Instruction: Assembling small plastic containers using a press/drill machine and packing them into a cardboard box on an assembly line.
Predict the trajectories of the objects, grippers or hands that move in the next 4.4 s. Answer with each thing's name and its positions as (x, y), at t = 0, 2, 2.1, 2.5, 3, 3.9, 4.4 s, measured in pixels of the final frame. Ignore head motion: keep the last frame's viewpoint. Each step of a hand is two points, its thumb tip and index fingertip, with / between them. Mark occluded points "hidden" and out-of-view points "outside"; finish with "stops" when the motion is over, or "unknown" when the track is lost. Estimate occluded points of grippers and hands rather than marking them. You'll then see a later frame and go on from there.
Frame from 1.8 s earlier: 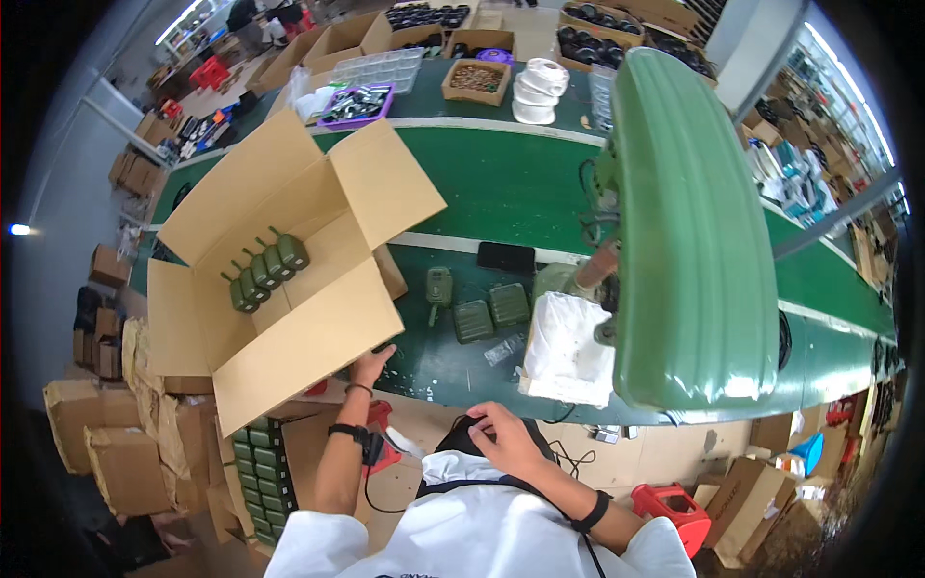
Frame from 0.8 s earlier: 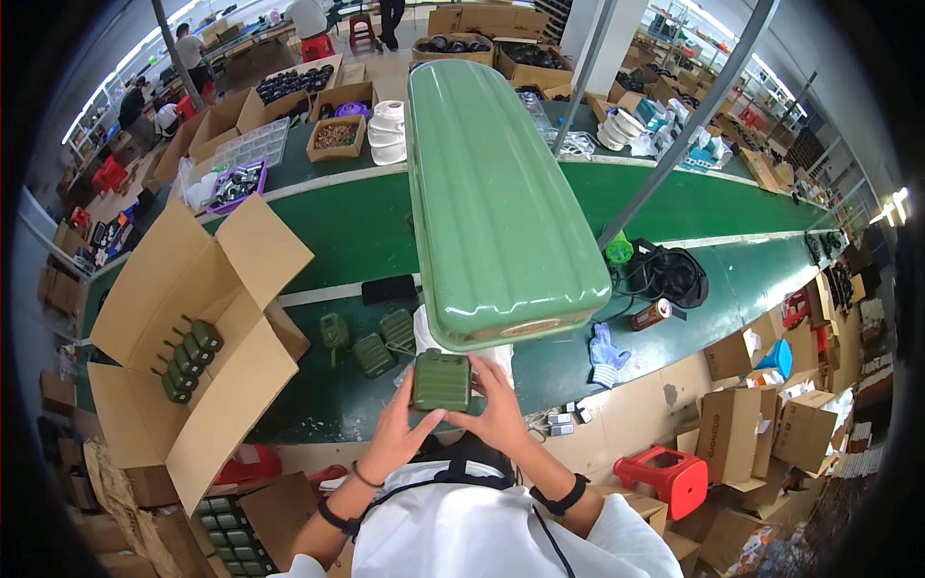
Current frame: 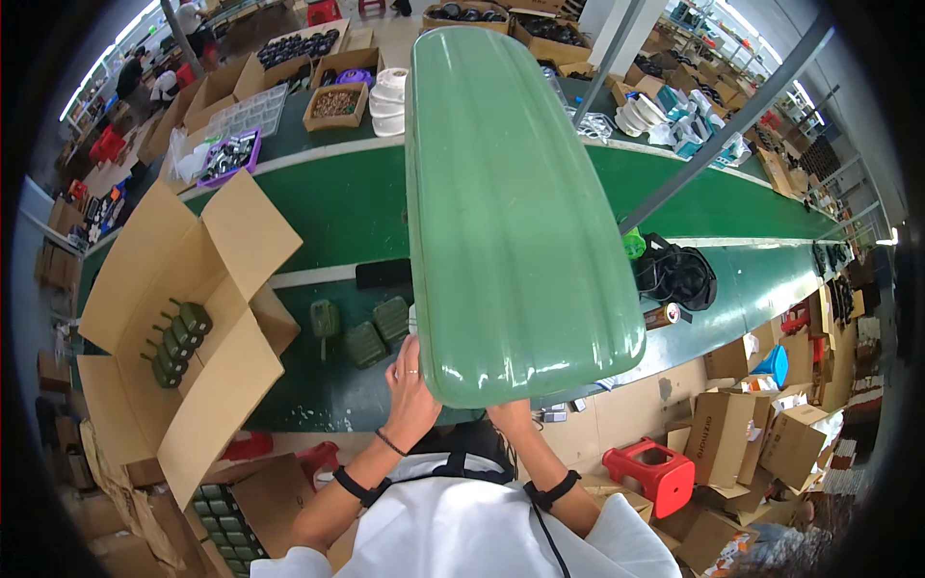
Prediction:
green ribbed plastic container: hidden (482, 353) (471, 349) (468, 344) (475, 382) (343, 455) (340, 557)
left hand: (441, 391)/(435, 358) (506, 370)/(446, 324) (500, 370)/(440, 325) (497, 366)/(445, 330) (488, 382)/(464, 355) (304, 470)/(344, 430) outside/(305, 548)
right hand: (481, 387)/(482, 371) (560, 310)/(563, 292) (583, 339)/(586, 319) (604, 222)/(589, 208) (560, 308)/(563, 297) (491, 432)/(488, 421) (378, 392)/(376, 386)

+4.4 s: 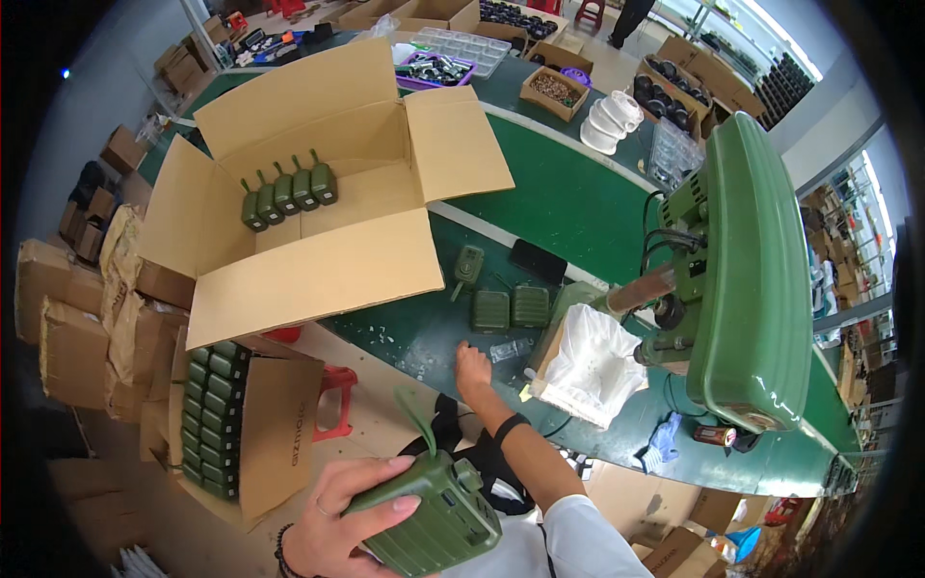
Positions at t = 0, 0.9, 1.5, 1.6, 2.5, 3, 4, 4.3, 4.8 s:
green ribbed plastic container: (426, 514) (451, 475) (401, 386) (391, 367) (313, 178) (323, 193) (359, 190) (350, 192) (372, 186)
thin pin tool: hidden (511, 484) (518, 432) (524, 422) hidden hidden hidden hidden (458, 373)
left hand: (439, 565)/(415, 494) (449, 526)/(457, 458) (408, 462)/(407, 373) (395, 447)/(391, 350) (312, 199)/(315, 170) (326, 219)/(330, 187) (375, 205)/(377, 197) (374, 208)/(377, 194) (408, 399)/(418, 401)
right hand: (465, 359)/(467, 352) (522, 498)/(545, 494) (513, 459)/(523, 458) (522, 441)/(529, 438) (307, 273)/(319, 227) (336, 284)/(343, 252) (349, 302)/(356, 269) (346, 302)/(353, 268) (463, 395)/(461, 387)

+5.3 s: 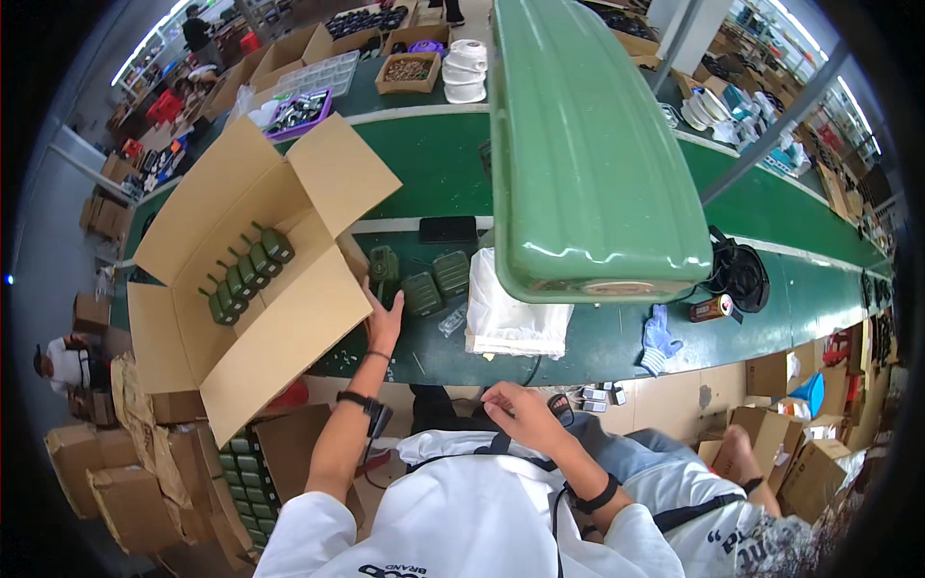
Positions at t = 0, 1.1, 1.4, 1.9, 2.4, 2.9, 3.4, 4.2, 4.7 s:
green ribbed plastic container: (383, 266) (512, 328) (513, 306) (526, 298) (523, 302) (513, 313) (413, 389) (285, 248) (283, 231)
left hand: (399, 293)/(365, 281) (499, 335)/(479, 308) (507, 315)/(483, 291) (527, 308)/(478, 272) (527, 335)/(507, 267) (515, 334)/(509, 284) (426, 423)/(394, 344) (301, 253)/(283, 219) (283, 245)/(282, 211)
right hand: (489, 409)/(489, 402) (531, 337)/(537, 318) (529, 310)/(536, 296) (577, 260)/(578, 250) (596, 238)/(592, 237) (515, 336)/(544, 297) (455, 408)/(445, 374) (299, 317)/(297, 294) (368, 329)/(368, 309)

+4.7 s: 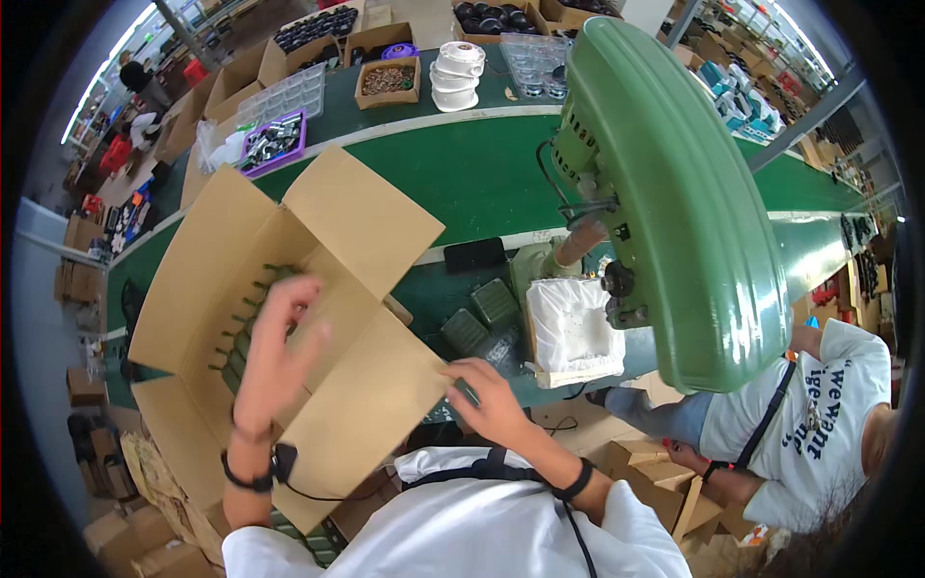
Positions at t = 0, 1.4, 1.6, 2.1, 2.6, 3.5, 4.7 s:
green ribbed plastic container: (464, 331) (569, 383) (569, 344) (575, 336) (580, 328) (579, 320) (579, 320)
left hand: (338, 329)/(319, 285) (586, 418)/(564, 357) (585, 379)/(564, 324) (575, 365)/(560, 324) (582, 349)/(557, 303) (604, 340)/(549, 308) (597, 340)/(550, 316)
right hand: (449, 392)/(444, 372) (599, 387)/(598, 358) (600, 348)/(603, 331) (589, 343)/(593, 325) (623, 292)/(626, 268) (729, 278)/(711, 265) (737, 188)/(720, 195)

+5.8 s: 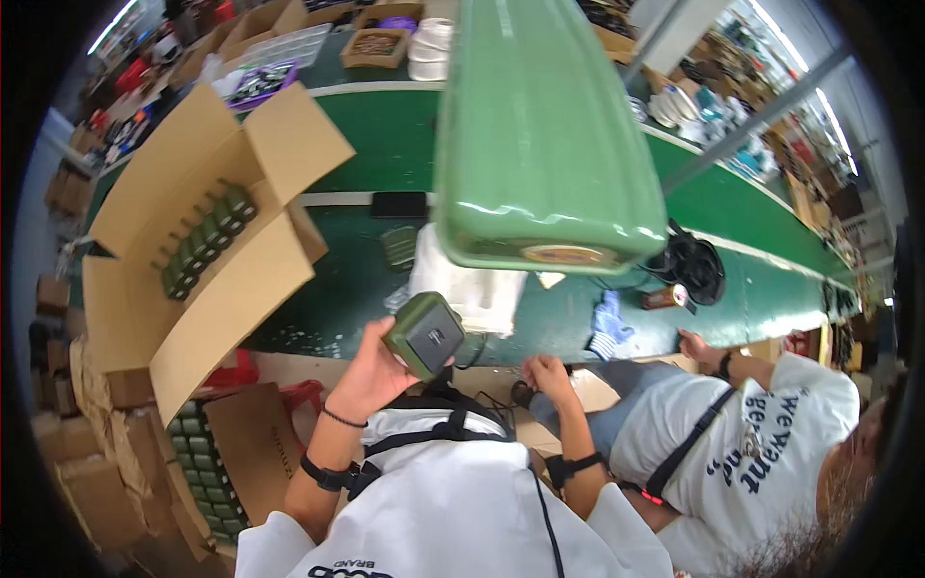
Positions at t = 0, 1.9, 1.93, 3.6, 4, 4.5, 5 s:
green ribbed plastic container: (425, 335) (406, 418) (406, 416) (153, 208) (211, 212) (244, 209) (211, 190)
left hand: (387, 322)/(422, 315) (426, 469)/(394, 398) (427, 466)/(397, 396) (147, 238)/(146, 212) (219, 202)/(208, 200) (256, 210)/(233, 202) (213, 188)/(199, 178)
right hand: (528, 360)/(521, 368) (469, 428)/(484, 420) (467, 428)/(478, 420) (339, 370)/(348, 368) (370, 323)/(375, 322) (347, 273)/(356, 267) (251, 298)/(234, 270)

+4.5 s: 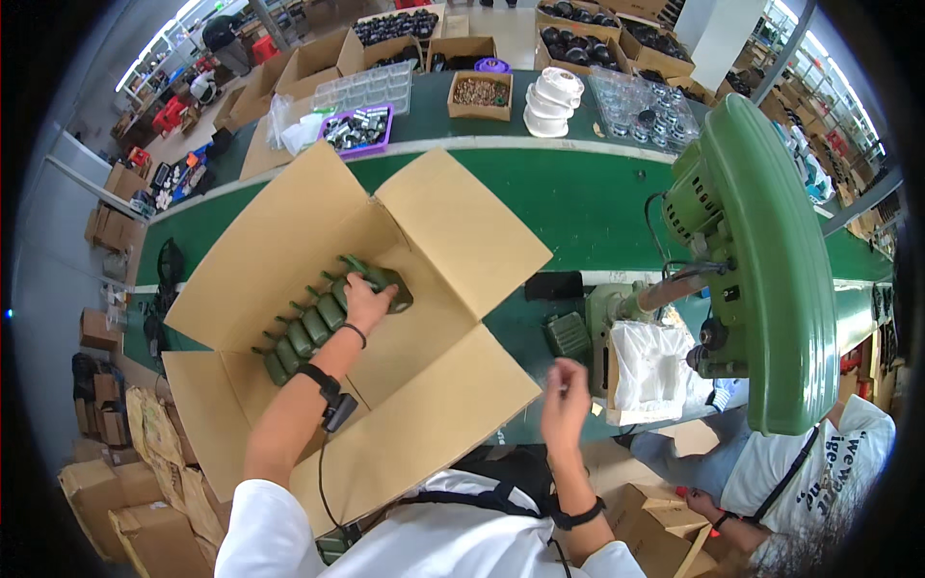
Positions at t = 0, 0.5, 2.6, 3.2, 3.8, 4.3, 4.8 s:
green ribbed plastic container: (382, 290) (364, 287) (395, 272) stops
green ribbed plastic container: (567, 335) (567, 335) (593, 376) (642, 380) (635, 382) (656, 361) (656, 363)
left hand: (392, 289)/(356, 276) (358, 279)/(327, 260) (607, 403)/(584, 350) (651, 404)/(646, 354) (635, 384)/(625, 340) (671, 381)/(635, 349) (673, 382)/(636, 349)
right hand: (545, 376)/(550, 367) (423, 402)/(401, 376) (668, 460)/(675, 434) (676, 444)/(677, 423) (662, 376)/(666, 356) (766, 320)/(758, 306) (813, 305)/(800, 296)

